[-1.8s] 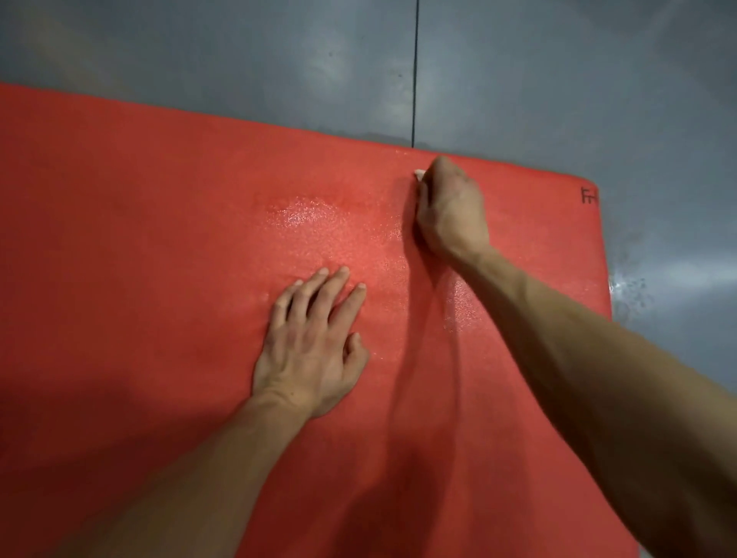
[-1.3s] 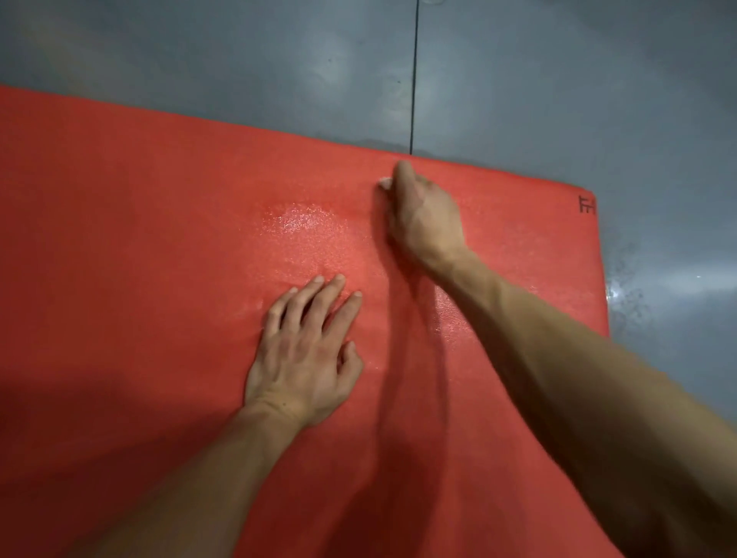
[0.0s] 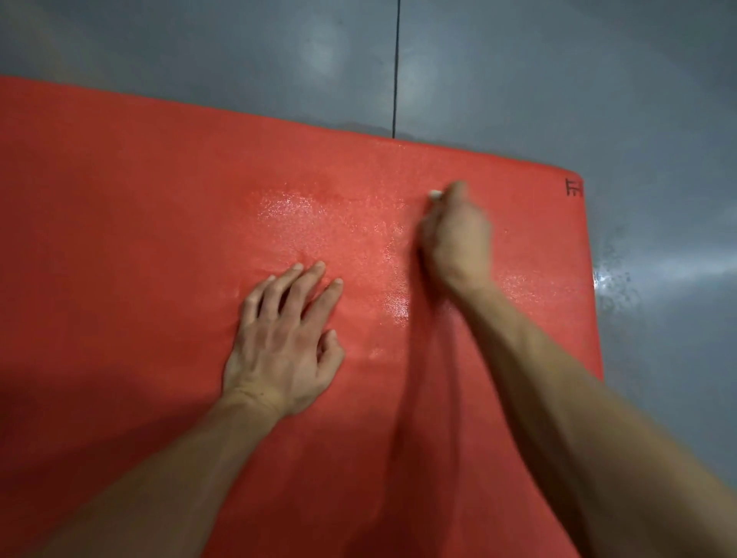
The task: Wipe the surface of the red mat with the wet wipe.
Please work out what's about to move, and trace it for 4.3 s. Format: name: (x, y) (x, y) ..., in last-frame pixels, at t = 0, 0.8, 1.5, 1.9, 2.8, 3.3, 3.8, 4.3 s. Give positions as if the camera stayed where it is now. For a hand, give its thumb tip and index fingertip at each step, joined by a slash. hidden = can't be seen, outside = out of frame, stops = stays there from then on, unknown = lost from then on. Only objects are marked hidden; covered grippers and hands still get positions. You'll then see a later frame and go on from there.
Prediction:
white wet wipe: (435, 194) (489, 229) (538, 258) (383, 246) (346, 272) (337, 299) (363, 320) (366, 335)
left hand: (326, 333)/(330, 281) (327, 330)/(329, 280) (328, 328)/(328, 279) (327, 330)/(327, 281) (327, 330)/(317, 265) (319, 326)/(318, 264) (317, 325)/(319, 267) (317, 326)/(324, 270)
right hand: (434, 204)/(439, 206) (491, 233)/(502, 233) (541, 254)/(549, 264) (385, 249)/(400, 254) (346, 277)/(361, 282) (337, 309)/(349, 311) (371, 327)/(381, 331) (373, 341)/(384, 347)

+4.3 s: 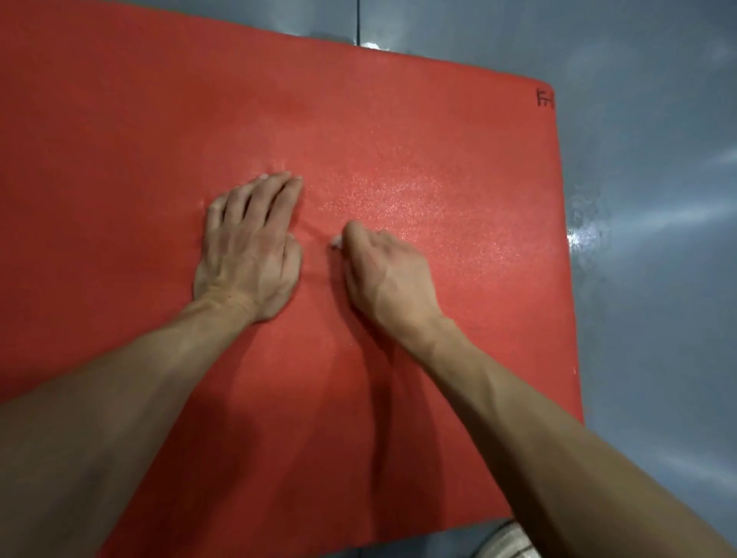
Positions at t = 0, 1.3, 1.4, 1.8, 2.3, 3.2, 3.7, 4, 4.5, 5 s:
white wet wipe: (337, 242) (413, 259) (309, 295) (406, 269) (382, 295) (388, 320) (305, 361) (481, 334) (450, 365) (377, 375)
left hand: (287, 235)/(291, 178) (250, 319)/(261, 264) stops
right hand: (344, 247)/(356, 253) (413, 261)/(423, 269) (324, 308)/(330, 309) (410, 273)/(416, 279) (388, 300)/(394, 309) (396, 330)/(399, 333) (322, 373)/(318, 368) (491, 342)/(489, 342) (458, 377)/(456, 376) (388, 391)/(382, 391)

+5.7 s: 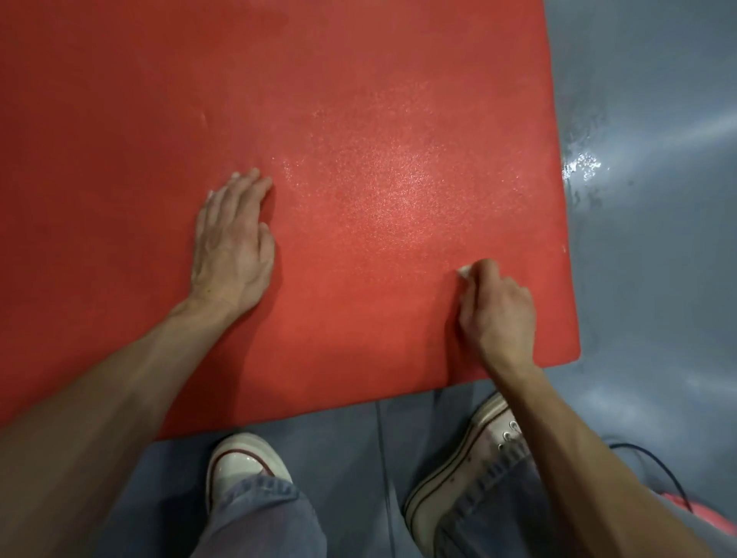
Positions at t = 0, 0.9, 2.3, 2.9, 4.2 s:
white wet wipe: (465, 272) (441, 287) (531, 334) (440, 366) (384, 401)
left hand: (255, 227)/(260, 180) (257, 340)/(266, 290) stops
right hand: (476, 280)/(477, 281) (450, 294)/(453, 295) (538, 339)/(545, 349) (443, 382)/(446, 389) (383, 402)/(387, 406)

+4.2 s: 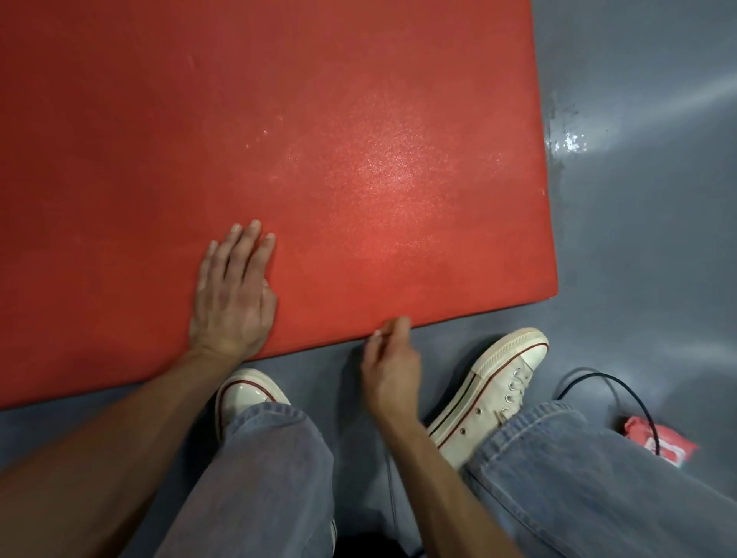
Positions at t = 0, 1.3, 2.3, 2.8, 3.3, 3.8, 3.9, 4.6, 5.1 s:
white wet wipe: (378, 333) (338, 287) (430, 273) (571, 172) (564, 226) (558, 188) (552, 165) (588, 230) (602, 186)
left hand: (260, 280)/(262, 232) (257, 280)/(262, 233) (259, 279)/(262, 234) (271, 271)/(266, 232) (279, 271)/(276, 231) stops
right hand: (377, 333)/(380, 337) (337, 302)/(345, 296) (438, 282)/(440, 278) (580, 174)/(576, 177) (557, 218)/(568, 224) (558, 178)/(569, 190) (550, 162)/(558, 168) (596, 229)/(606, 230) (607, 187)/(613, 196)

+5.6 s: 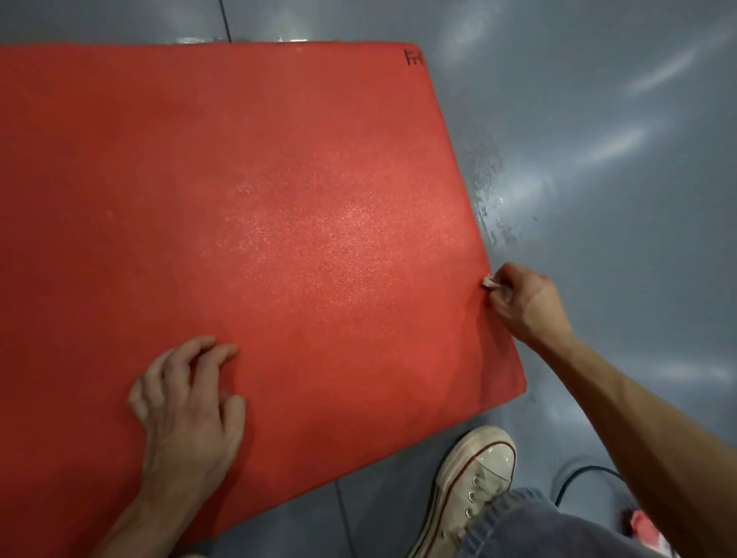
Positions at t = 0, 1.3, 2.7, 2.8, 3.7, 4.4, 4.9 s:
white wet wipe: (492, 283) (497, 273) (355, 308) (354, 310) (329, 329) (319, 314) (330, 317)
left hand: (228, 398)/(227, 353) (238, 381)/(234, 344) (350, 339)/(347, 317) (352, 345)/(349, 329) (314, 293)/(313, 296) (296, 299)/(278, 268) (317, 314)/(327, 309)
right hand: (498, 286)/(500, 291) (494, 278)/(503, 280) (375, 290)/(364, 290) (371, 287)/(359, 288) (342, 335)/(323, 339) (355, 307)/(350, 275) (341, 322)/(337, 317)

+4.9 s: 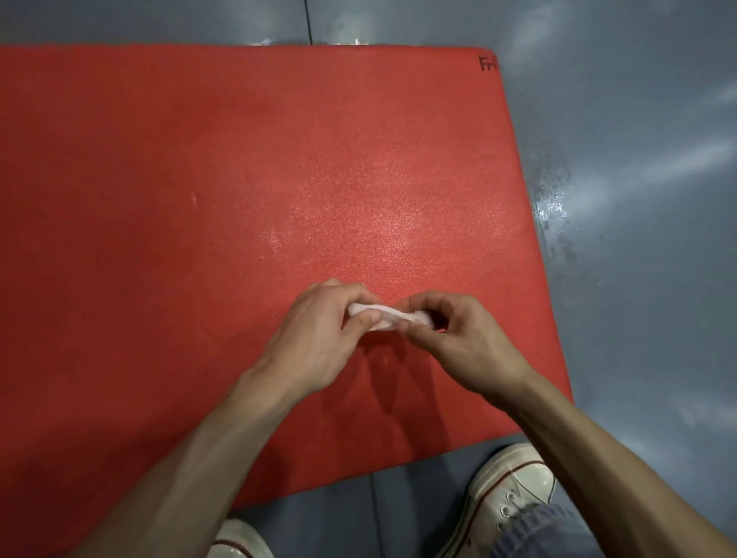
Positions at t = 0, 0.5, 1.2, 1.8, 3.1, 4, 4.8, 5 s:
white wet wipe: (388, 316) (380, 319) (380, 300) (449, 318) hidden (476, 33) (282, 28) (391, 25)
left hand: (376, 312)/(385, 308) (366, 279)/(371, 317) (379, 308)/(356, 312) (387, 323)/(441, 336) (278, 192)/(271, 169) stops
right hand: (398, 323)/(394, 316) (383, 325)/(383, 294) (395, 276)/(395, 290) (489, 301)/(466, 273) (519, 140)/(509, 154) (493, 38)/(489, 45) (306, 45)/(308, 47) (405, 27)/(413, 42)

